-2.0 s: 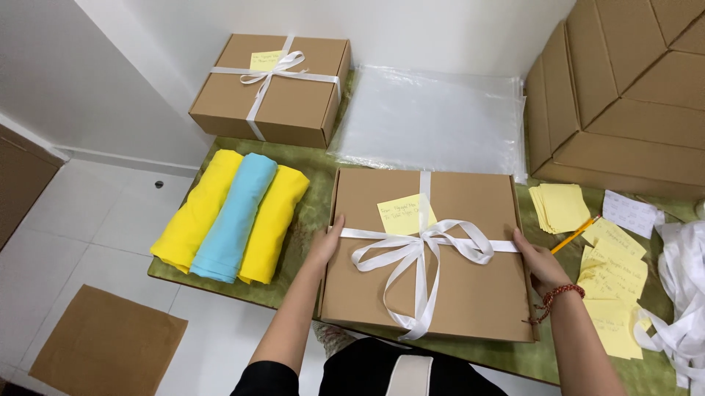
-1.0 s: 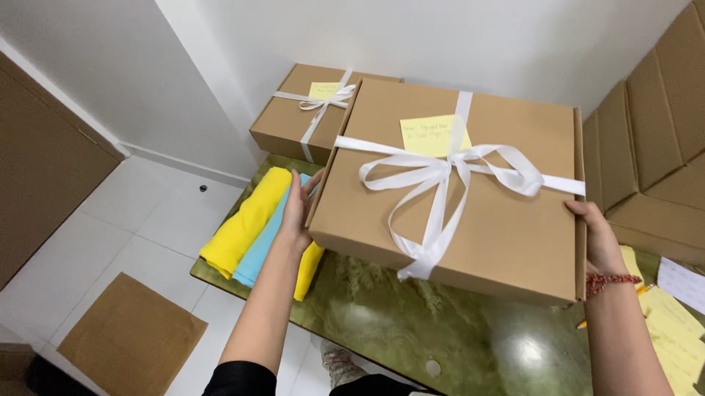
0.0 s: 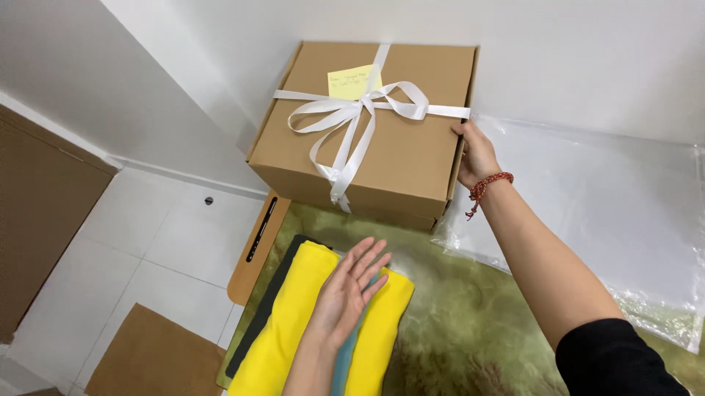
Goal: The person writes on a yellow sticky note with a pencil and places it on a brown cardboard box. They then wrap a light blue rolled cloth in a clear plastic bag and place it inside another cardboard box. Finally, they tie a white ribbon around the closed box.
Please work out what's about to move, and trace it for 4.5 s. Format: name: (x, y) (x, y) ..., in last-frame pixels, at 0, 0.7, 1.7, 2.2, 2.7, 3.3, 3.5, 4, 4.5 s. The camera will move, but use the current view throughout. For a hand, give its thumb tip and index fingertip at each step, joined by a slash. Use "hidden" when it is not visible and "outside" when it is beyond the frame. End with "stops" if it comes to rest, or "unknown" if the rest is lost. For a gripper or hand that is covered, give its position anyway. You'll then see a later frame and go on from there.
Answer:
clear plastic bag: (589, 215) (561, 212) (595, 291) (558, 326) (661, 334) (683, 343) (691, 349) (683, 351) (673, 348)
left hand: (351, 254)/(373, 241) (471, 329)/(486, 319) outside/(579, 367) outside/(498, 357) (549, 382)/(531, 326) outside/(623, 392) outside/(623, 395) outside (524, 384)/(531, 381)
right hand: (454, 127)/(452, 115) (677, 323)/(680, 325) outside (673, 375)/(670, 377) outside outside outside outside outside

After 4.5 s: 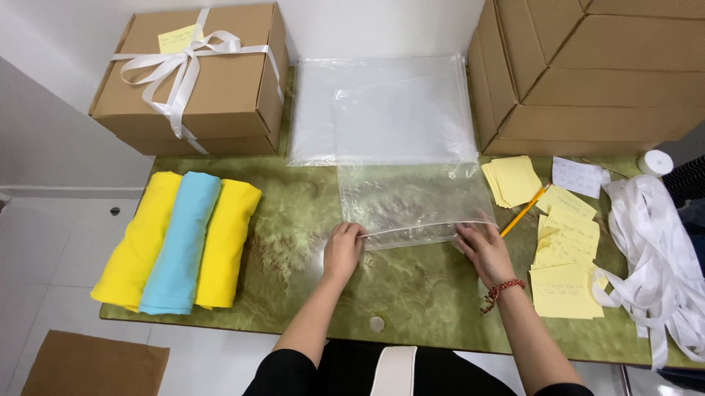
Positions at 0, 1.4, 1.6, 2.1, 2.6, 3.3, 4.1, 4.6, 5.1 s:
clear plastic bag: (410, 165) (381, 168) (381, 168) (381, 168) (381, 168) (383, 159) stops
light blue rolled cloth: (182, 242) (191, 232) (192, 234) (229, 210) (387, 209) (470, 251) (468, 250) (470, 251) (454, 254)
left hand: (360, 241)/(363, 237) (207, 244)/(173, 229) (214, 244)/(174, 234) (233, 223)/(198, 196) (378, 231)/(365, 186) (384, 244)/(390, 230) (378, 239)/(384, 236) (375, 241)/(382, 237) (359, 245)/(369, 241)
right hand: (464, 231)/(480, 210) (391, 235)/(375, 243) (386, 237)/(370, 249) (390, 199)/(373, 200) (434, 178)/(388, 182) (467, 231)/(496, 230) (465, 233)/(479, 237) (471, 233)/(483, 237) (454, 244)/(465, 237)

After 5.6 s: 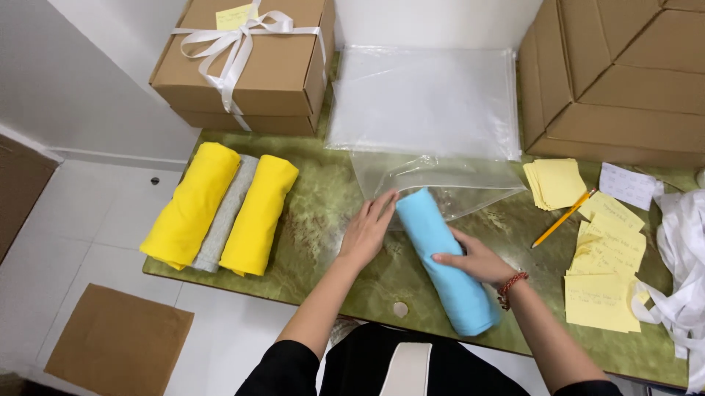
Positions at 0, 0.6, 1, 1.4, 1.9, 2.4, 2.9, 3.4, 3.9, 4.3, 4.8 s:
clear plastic bag: (424, 148) (424, 166) (433, 168) (432, 163) (422, 155) (403, 134) (414, 152) (413, 159) (406, 158) stops
light blue rolled cloth: (445, 262) (441, 188) (433, 182) (431, 183) (417, 149) (394, 93) stops
left hand: (373, 226)/(398, 196) (385, 242)/(405, 219) (371, 217)/(359, 207) (399, 216)/(375, 215) (378, 200)/(375, 211) (365, 197)/(356, 204) (351, 196)/(368, 209) (360, 226)/(357, 228) (353, 230)/(333, 217) (356, 164)/(337, 145) (389, 113)/(378, 87)
right hand: (432, 256)/(437, 225) (442, 166)/(434, 191) (431, 168)/(448, 178) (428, 176)/(448, 188) (409, 144)/(423, 159) (381, 91)/(387, 102) (388, 138)/(390, 132) (388, 266)/(378, 264) (464, 227)/(466, 216) (434, 168)/(441, 144) (386, 102)/(386, 79)

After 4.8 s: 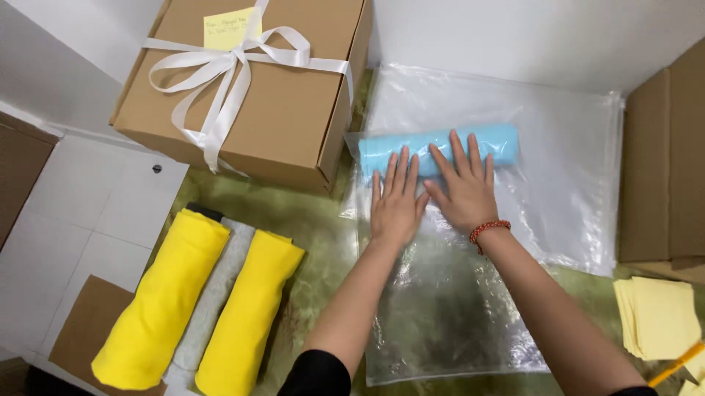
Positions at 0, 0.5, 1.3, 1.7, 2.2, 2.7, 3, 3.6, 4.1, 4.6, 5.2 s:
clear plastic bag: (449, 242) (449, 242) (449, 242) (450, 242) (466, 186) (448, 322) (443, 317) (446, 351) (442, 332) (448, 331) (454, 319)
light blue rolled cloth: (438, 152) (438, 152) (438, 152) (438, 152) (459, 180) (445, 289) (441, 285) (442, 301) stops
left hand: (428, 194)/(417, 157) (416, 221)/(419, 196) (387, 290)/(379, 261) (364, 221)/(360, 223) (366, 129)/(385, 147) (338, 355)/(349, 351) (343, 337)/(343, 335) (438, 322)/(435, 291) (458, 315)/(446, 271) (467, 330)/(449, 273) (564, 320)/(549, 250)
right hand: (426, 182)/(430, 146) (412, 235)/(414, 201) (518, 250)/(528, 230) (522, 214)/(529, 213) (616, 147)/(612, 156) (559, 378)/(533, 374) (540, 365)/(540, 361) (478, 296)/(484, 272) (469, 268)/(471, 249) (460, 271)/(468, 250) (686, 273)/outside

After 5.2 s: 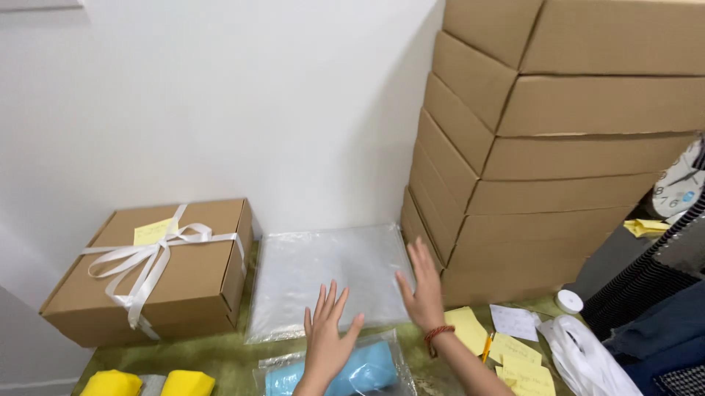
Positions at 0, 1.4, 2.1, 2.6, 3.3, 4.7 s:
plain cardboard box with hinged lid: (562, 31) (601, 21) (415, 29) (333, 139) (379, 286) (340, 297)
left hand: (362, 314)/(348, 286) (406, 165)/(386, 102) (334, 86)/(292, 102) (205, 233)/(211, 218) (276, 328)/(283, 328) (231, 350)/(249, 340)
right hand: (397, 273)/(409, 245) (584, 58)/outside (419, 138)/(393, 95) (368, 191)/(334, 173) (401, 359)/(378, 321) (383, 242)/(382, 220)

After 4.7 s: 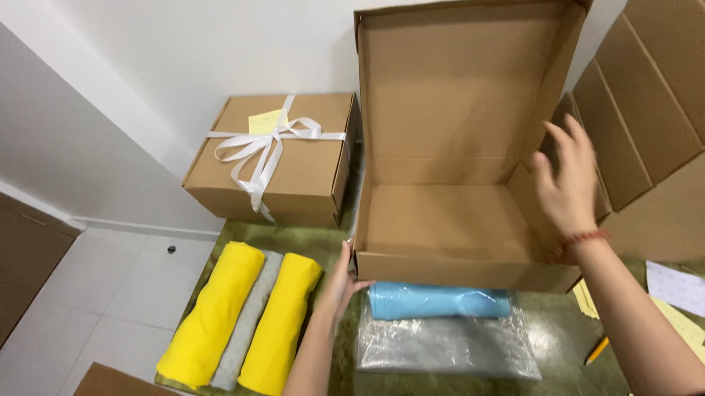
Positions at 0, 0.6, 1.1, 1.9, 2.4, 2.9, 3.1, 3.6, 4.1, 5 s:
clear plastic bag: (444, 328) (435, 310) (481, 364) (491, 374) (486, 390) (453, 356) (451, 321) (447, 229) (443, 237) (443, 244)
light blue rolled cloth: (438, 303) (429, 285) (478, 342) (488, 352) (482, 368) (451, 340) (448, 306) (446, 219) (442, 226) (443, 233)
left hand: (344, 241)/(357, 234) (339, 264)/(365, 260) (372, 276)/(367, 278) (413, 328)/(404, 326) (415, 357)/(407, 345) (362, 326)/(360, 309) (358, 289)/(362, 278) (389, 215)/(381, 201) (388, 222)/(372, 209) (352, 276)/(355, 254)
right hand: (540, 154)/(548, 125) (508, 338)/(517, 346) outside (569, 344)/(574, 362) (568, 358)/(561, 362) (536, 317)/(523, 315) (529, 275)/(531, 287) (503, 196)/(506, 198) (527, 169)/(535, 154) (529, 183)/(544, 171)

